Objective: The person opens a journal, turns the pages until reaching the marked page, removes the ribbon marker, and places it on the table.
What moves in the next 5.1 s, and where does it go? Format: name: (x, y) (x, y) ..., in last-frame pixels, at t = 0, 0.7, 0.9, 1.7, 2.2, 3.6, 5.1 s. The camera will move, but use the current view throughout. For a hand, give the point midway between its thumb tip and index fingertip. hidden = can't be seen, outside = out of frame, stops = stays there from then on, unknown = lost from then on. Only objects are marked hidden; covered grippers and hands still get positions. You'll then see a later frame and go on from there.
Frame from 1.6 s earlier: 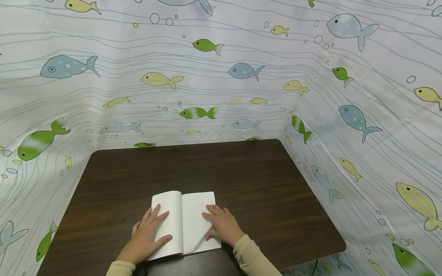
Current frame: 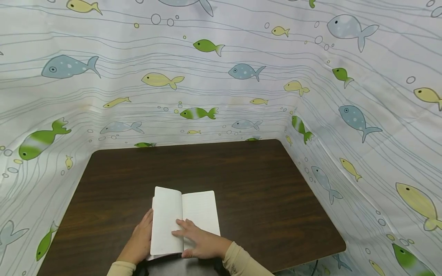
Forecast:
right hand: (171, 248) (169, 248) (172, 243) (200, 234) (200, 234) (202, 218) (172, 250)

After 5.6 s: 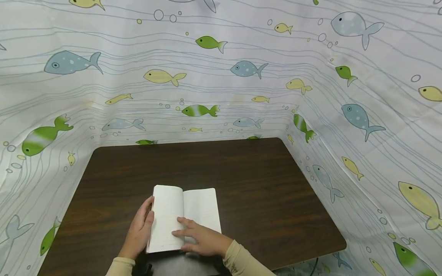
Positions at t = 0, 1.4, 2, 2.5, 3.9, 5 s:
left hand: (150, 207) (166, 221) (165, 222) (165, 222) (165, 223) (153, 214)
right hand: (172, 243) (202, 228) (202, 229) (201, 228) (202, 207) (172, 247)

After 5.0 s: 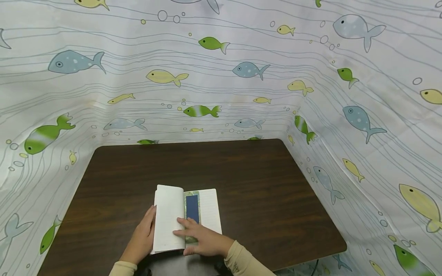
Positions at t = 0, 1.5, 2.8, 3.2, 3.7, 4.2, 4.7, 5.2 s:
blue and green bookmark: (193, 215) (192, 217) (195, 216) (240, 194) (262, 198) stops
left hand: (154, 214) (161, 225) (159, 226) (158, 228) stops
right hand: (173, 246) (186, 220) (192, 214) (237, 195) (261, 198) (257, 195) (205, 223) (204, 232)

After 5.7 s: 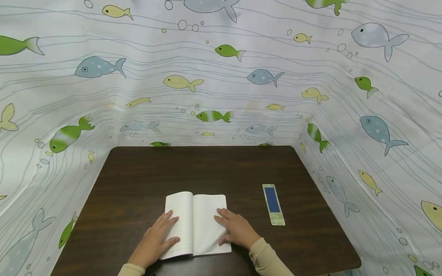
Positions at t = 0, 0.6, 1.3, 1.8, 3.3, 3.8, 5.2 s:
left hand: (174, 231) (174, 231) (168, 225) (168, 222) (174, 231) stops
right hand: (212, 233) (211, 217) (179, 251) (178, 247) (214, 236) (213, 234) (213, 218)

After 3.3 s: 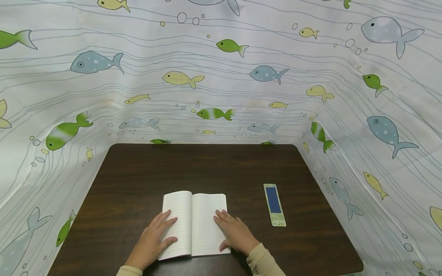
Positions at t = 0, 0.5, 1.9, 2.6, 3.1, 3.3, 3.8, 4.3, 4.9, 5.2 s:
left hand: (172, 232) (172, 232) (172, 232) (172, 232) (171, 233) (171, 232) (171, 233) (171, 232) (164, 231) (154, 221)
right hand: (213, 237) (212, 235) (213, 219) (217, 217) (217, 218) (218, 220) (217, 212) (198, 224) (175, 251) (175, 250)

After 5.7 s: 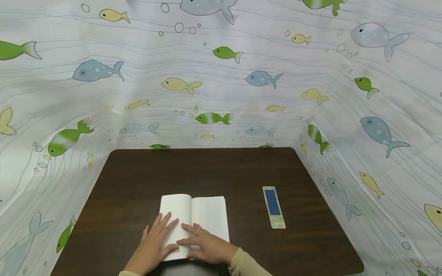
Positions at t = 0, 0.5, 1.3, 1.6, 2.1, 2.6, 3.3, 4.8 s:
right hand: (176, 252) (196, 245) (213, 240) (213, 240) (213, 236) (213, 235) (212, 230) (188, 234)

